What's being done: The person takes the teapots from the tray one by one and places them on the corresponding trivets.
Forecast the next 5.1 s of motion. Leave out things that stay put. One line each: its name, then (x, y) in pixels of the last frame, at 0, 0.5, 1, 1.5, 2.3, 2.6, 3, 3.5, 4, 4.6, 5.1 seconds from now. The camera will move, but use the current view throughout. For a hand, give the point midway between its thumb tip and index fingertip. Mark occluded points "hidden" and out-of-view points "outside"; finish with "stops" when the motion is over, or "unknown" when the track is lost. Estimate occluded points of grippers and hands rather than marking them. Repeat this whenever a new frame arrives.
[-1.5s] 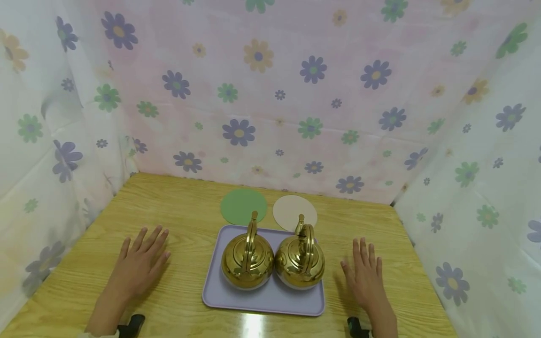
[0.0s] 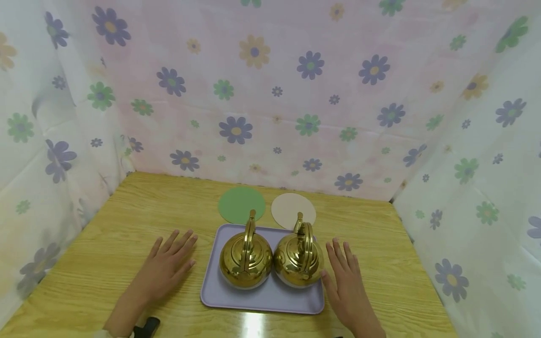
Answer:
small gold teapot: (298, 259) (298, 259) (298, 259) (298, 259) (297, 259) (297, 259) (297, 258) (297, 257) (296, 255) (298, 250) (298, 248)
left hand: (191, 249) (201, 253) (208, 256) stops
right hand: (318, 255) (307, 259) (305, 255) (300, 250) (297, 247) (297, 246) (298, 245) (299, 244) (300, 241) (301, 236) (300, 235)

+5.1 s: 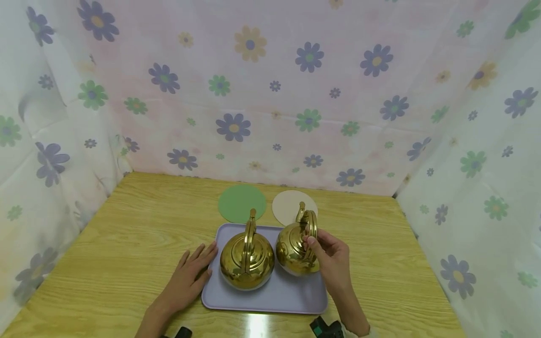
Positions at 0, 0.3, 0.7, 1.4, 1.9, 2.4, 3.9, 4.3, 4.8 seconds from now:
small gold teapot: (299, 248) (299, 247) (300, 245) (300, 240) (299, 238) (299, 237) (298, 230) (299, 227) (297, 224)
right hand: (301, 234) (301, 234) (301, 232) (301, 227) (299, 225) (299, 222) (299, 214) stops

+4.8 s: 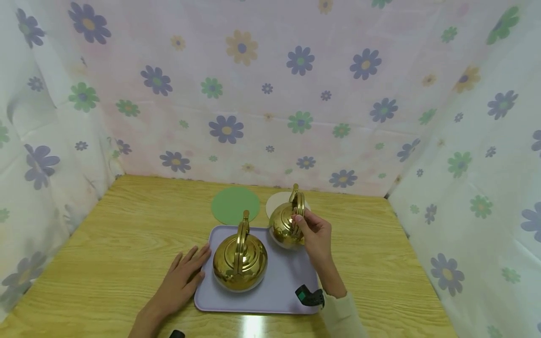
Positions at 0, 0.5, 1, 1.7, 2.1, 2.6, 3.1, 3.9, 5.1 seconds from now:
small gold teapot: (290, 224) (289, 222) (290, 221) (289, 219) (288, 217) (287, 215) (287, 213) (290, 209) (289, 206)
right hand: (290, 212) (290, 211) (290, 207) (290, 204) (289, 202) (289, 199) (288, 197) (291, 194) (289, 190)

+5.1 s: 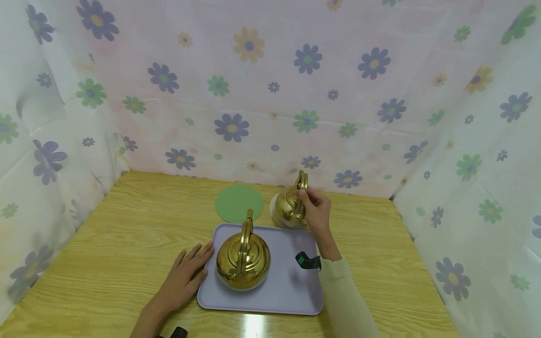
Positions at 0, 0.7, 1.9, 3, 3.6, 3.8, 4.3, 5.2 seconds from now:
right hand: (294, 189) (293, 188) (293, 187) (309, 192) (301, 209) (295, 214) (272, 233) (243, 239)

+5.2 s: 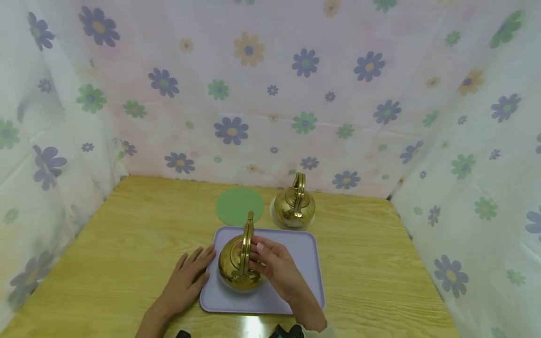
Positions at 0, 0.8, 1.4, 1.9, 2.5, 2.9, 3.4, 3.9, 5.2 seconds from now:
large gold teapot: (243, 261) (242, 262) (240, 262) (240, 263) (240, 261) (240, 258) (239, 254) (239, 249) (240, 238)
right hand: (244, 240) (237, 242) (231, 244) (231, 245) (230, 244) (231, 240) (232, 236) (232, 230) (236, 218)

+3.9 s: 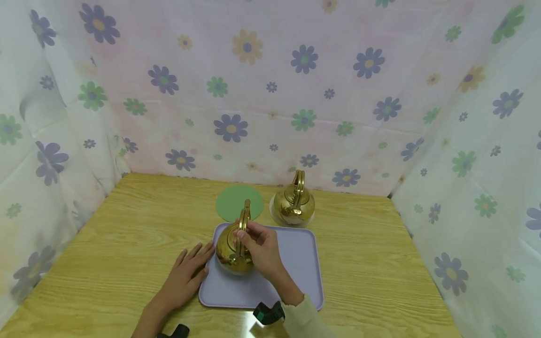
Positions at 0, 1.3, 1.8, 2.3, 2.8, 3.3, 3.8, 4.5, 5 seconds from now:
large gold teapot: (238, 246) (239, 235) (239, 232) (239, 228) (239, 228) (240, 225) stops
right hand: (231, 226) (235, 214) (236, 212) (237, 210) (236, 209) (235, 206) (233, 205) (232, 203) (231, 200)

